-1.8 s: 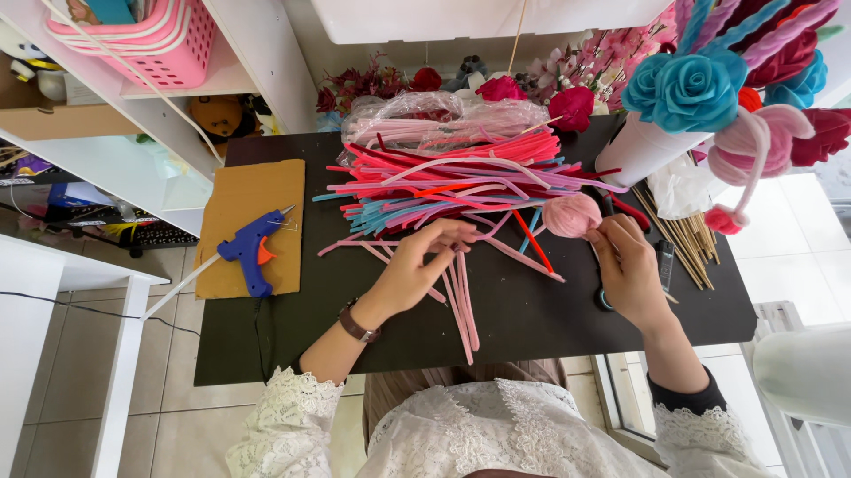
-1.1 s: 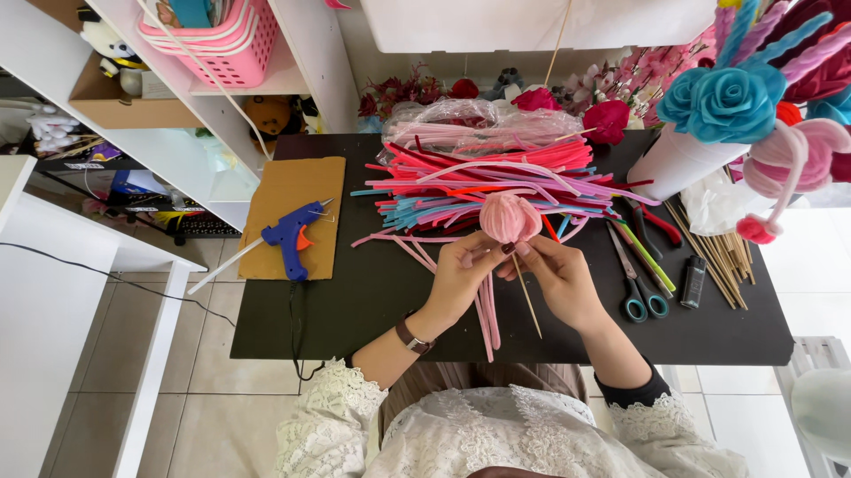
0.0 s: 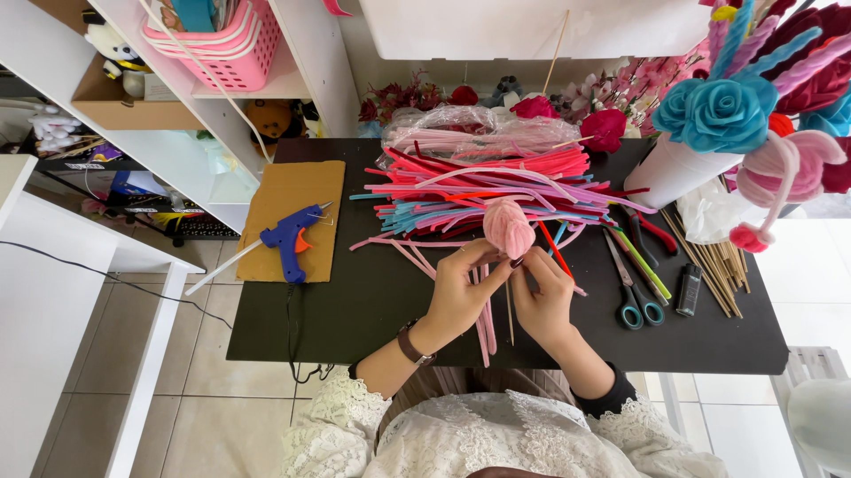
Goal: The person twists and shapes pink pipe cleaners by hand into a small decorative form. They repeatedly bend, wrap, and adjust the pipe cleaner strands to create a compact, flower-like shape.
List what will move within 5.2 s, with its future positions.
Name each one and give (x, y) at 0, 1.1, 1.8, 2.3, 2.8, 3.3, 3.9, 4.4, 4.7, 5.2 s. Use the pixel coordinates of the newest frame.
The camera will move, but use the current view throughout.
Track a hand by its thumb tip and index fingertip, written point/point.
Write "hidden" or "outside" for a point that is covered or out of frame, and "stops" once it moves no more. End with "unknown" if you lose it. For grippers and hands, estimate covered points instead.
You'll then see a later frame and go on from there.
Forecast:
pink flower bud on wooden skewer: (508, 230) (566, 248) (561, 239) stops
small pink pipe cleaner petal: (520, 239) (585, 232) (525, 259) (513, 266) (519, 266) (520, 267) (518, 265) (513, 256) (514, 267) (522, 271)
left hand: (514, 262)/(515, 248) (567, 264)/(569, 230) (531, 271)/(535, 256) (523, 276)/(530, 267) (529, 281)/(527, 269) (530, 280)/(533, 280) (529, 284)/(539, 290) (515, 277)/(520, 276) (519, 284)/(526, 283) (509, 291)/(521, 270)
right hand: (515, 259)/(514, 275) (613, 261)/(617, 270) (545, 272)/(533, 277) (530, 277)/(520, 290) (531, 280)/(520, 285) (531, 289)/(523, 292) (527, 291)/(522, 299) (517, 286)/(510, 287) (526, 293)/(515, 302) (527, 295)/(521, 302)

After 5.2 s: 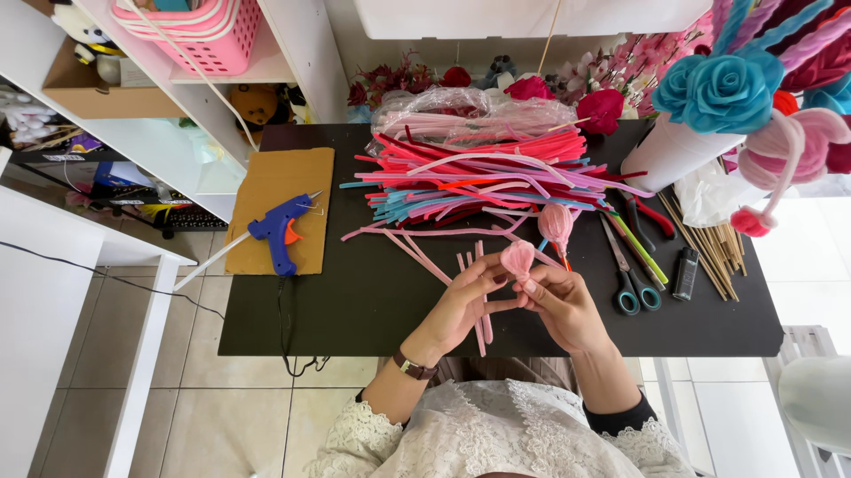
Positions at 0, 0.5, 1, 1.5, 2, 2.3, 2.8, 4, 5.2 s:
pink flower bud on wooden skewer: (556, 224) (556, 224) (556, 224) (556, 224) (556, 224) (556, 224) (556, 224) (569, 209) (560, 225)
small pink pipe cleaner petal: (517, 258) (507, 265) (501, 266) (497, 260) (494, 266) (499, 256) (644, 239) (593, 238) (593, 238)
bunch of short pink pipe cleaners: (420, 256) (420, 256) (420, 256) (420, 256) (420, 256) (420, 256) (426, 252) (403, 254) (385, 218)
pair of short pink pipe cleaners: (484, 299) (484, 299) (484, 299) (484, 299) (484, 299) (484, 299) (484, 299) (484, 299) (480, 270)
loose pair of short pink pipe cleaners: (476, 319) (476, 319) (476, 319) (476, 319) (476, 319) (476, 319) (476, 319) (476, 319) (482, 279)
left hand: (504, 279)/(516, 256) (492, 260)/(497, 228) (497, 248)/(505, 242) (487, 240)/(504, 228) (494, 249)/(510, 249) (469, 220)/(505, 217) (439, 277)/(453, 266) (443, 288)/(446, 288) (381, 258)/(377, 259)
right hand: (522, 282)/(517, 289) (514, 287)/(509, 294) (508, 289)/(503, 298) (507, 283)/(500, 294) (501, 288)/(494, 297) (505, 280)/(496, 289) (634, 261)/(627, 264) (623, 253)/(628, 253) (515, 302)/(518, 297)

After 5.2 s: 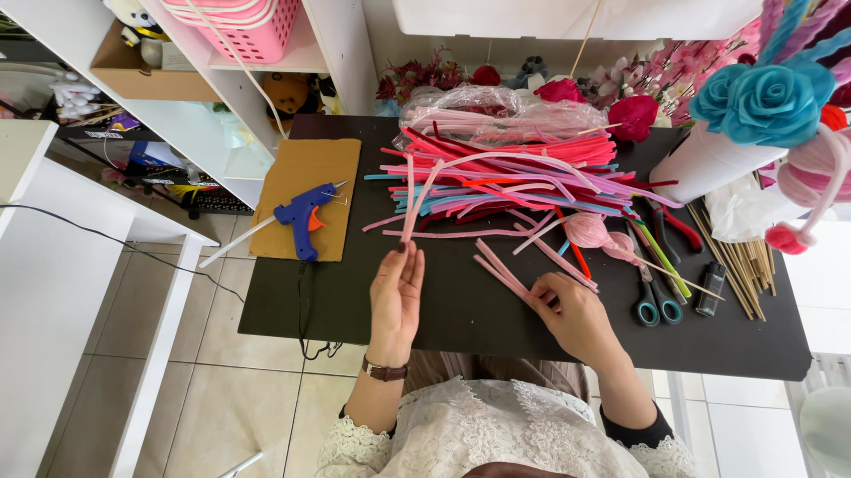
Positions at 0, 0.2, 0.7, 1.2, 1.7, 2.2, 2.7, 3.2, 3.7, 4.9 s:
bunch of short pink pipe cleaners: (412, 212) (429, 223) (440, 240) (502, 240) (519, 246) (514, 247) (520, 265) (519, 269) (518, 241) (485, 230)
pair of short pink pipe cleaners: (505, 270) (511, 272) (534, 241) (549, 239) (533, 242) (525, 244) (530, 260) (529, 264) (529, 239) (544, 232)
loose pair of short pink pipe cleaners: (503, 280) (509, 280) (522, 296) stops
left hand: (402, 252)/(398, 252) (434, 261)/(436, 245) (476, 271)/(479, 262) (508, 286)/(509, 275) (507, 291)/(511, 279) (513, 299)/(515, 283) (519, 318)/(520, 307) (516, 323)/(518, 312) (510, 300)/(505, 282) (485, 249)/(483, 239)
right hand: (532, 306)/(535, 301) (535, 309)/(533, 300) (570, 268)/(566, 250) (532, 277)/(526, 274) (511, 287)/(515, 278) (508, 288)/(510, 278) (516, 269)/(505, 256) (536, 252)/(506, 249) (504, 263)/(493, 252) (585, 251)/(587, 249)

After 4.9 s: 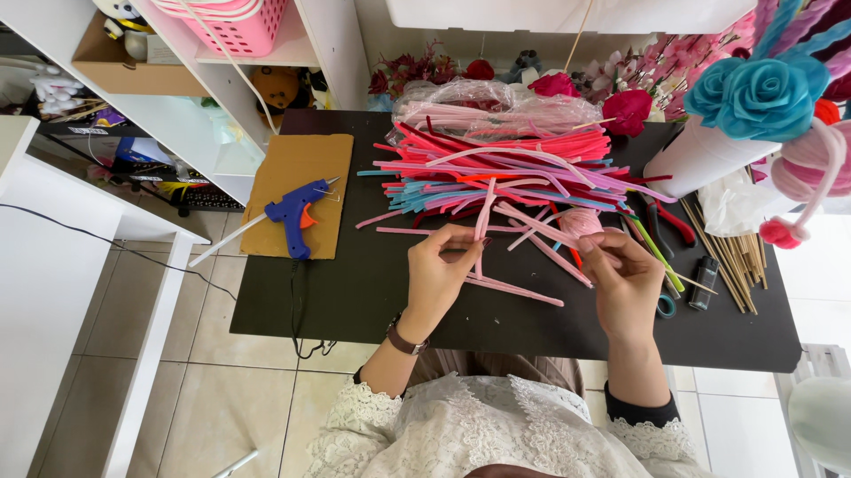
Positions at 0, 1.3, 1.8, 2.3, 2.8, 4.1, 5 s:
bunch of short pink pipe cleaners: (483, 226) (502, 245) (513, 245) (525, 236) (518, 220) (507, 232) (454, 242)
pair of short pink pipe cleaners: (543, 227) (593, 234) (571, 236) (538, 230) hidden hidden hidden
left hand: (483, 245)/(480, 235) (499, 265)/(500, 253) (506, 265)/(506, 256) (488, 275)/(519, 244) (512, 233)/(530, 244) (497, 203)/(507, 189) (403, 170)/(420, 164)
right hand: (583, 245)/(585, 243) (624, 225)/(622, 215) (579, 224)/(592, 214) (542, 214)/(552, 203) (501, 213)/(517, 204) (519, 219)/(529, 220) (520, 323)/(517, 321)

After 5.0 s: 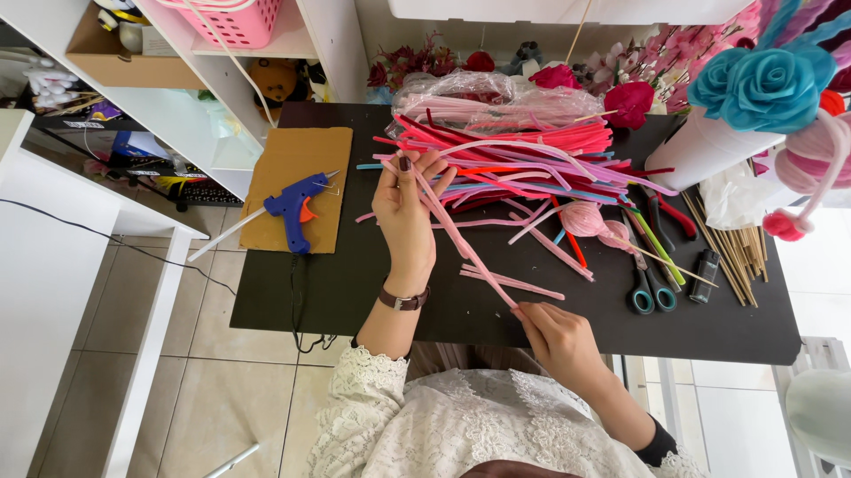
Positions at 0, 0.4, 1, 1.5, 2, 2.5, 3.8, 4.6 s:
bunch of short pink pipe cleaners: (455, 235) (469, 243) (484, 216) (507, 243) (519, 238) (539, 236) (542, 253) (535, 279)
left hand: (403, 163)/(420, 156) (409, 157)/(419, 157) (428, 166)/(446, 144) (505, 254)/(516, 247) (500, 245)/(508, 242) (513, 251)/(520, 245) (528, 265)/(534, 261) (520, 280)/(527, 283)
right hand: (521, 316)/(518, 315) (525, 323)/(523, 322) (510, 245)/(505, 250) (513, 251)/(508, 252) (531, 234)/(527, 234) (526, 244)/(533, 244) (531, 258)/(527, 250) (538, 282)/(530, 279)

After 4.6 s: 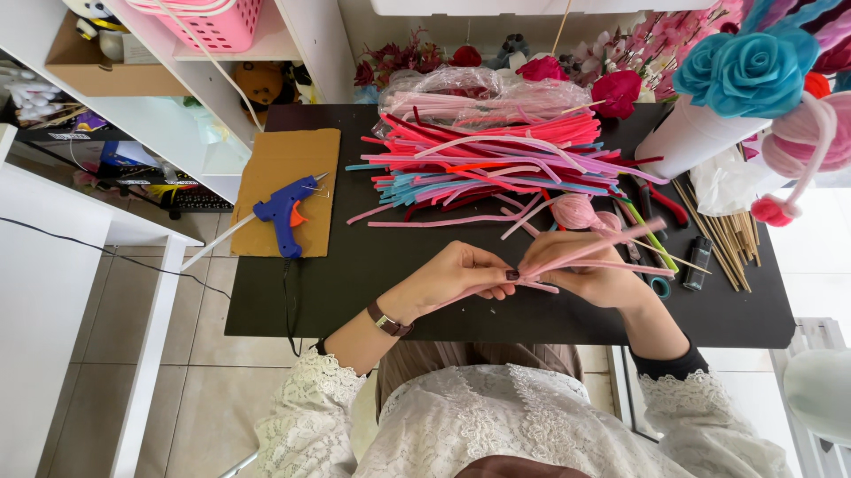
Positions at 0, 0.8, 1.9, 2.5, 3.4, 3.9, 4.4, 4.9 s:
bunch of short pink pipe cleaners: (527, 275) (510, 241) (525, 248) (521, 225) (515, 223) (518, 207) (519, 206) (526, 218)
left hand: (512, 277)/(519, 279) (498, 258)/(503, 251) (515, 250)/(523, 251) (511, 244)/(516, 237) (513, 236)/(515, 228) (519, 212)/(521, 204) (518, 210)/(522, 204) (487, 201)/(487, 209)
right hand: (529, 278)/(521, 276) (511, 247)/(520, 239) (524, 254)/(525, 251) (516, 231)/(517, 224) (519, 277)/(519, 273) (524, 215)/(525, 210) (504, 232)/(508, 225) (516, 232)/(514, 226)

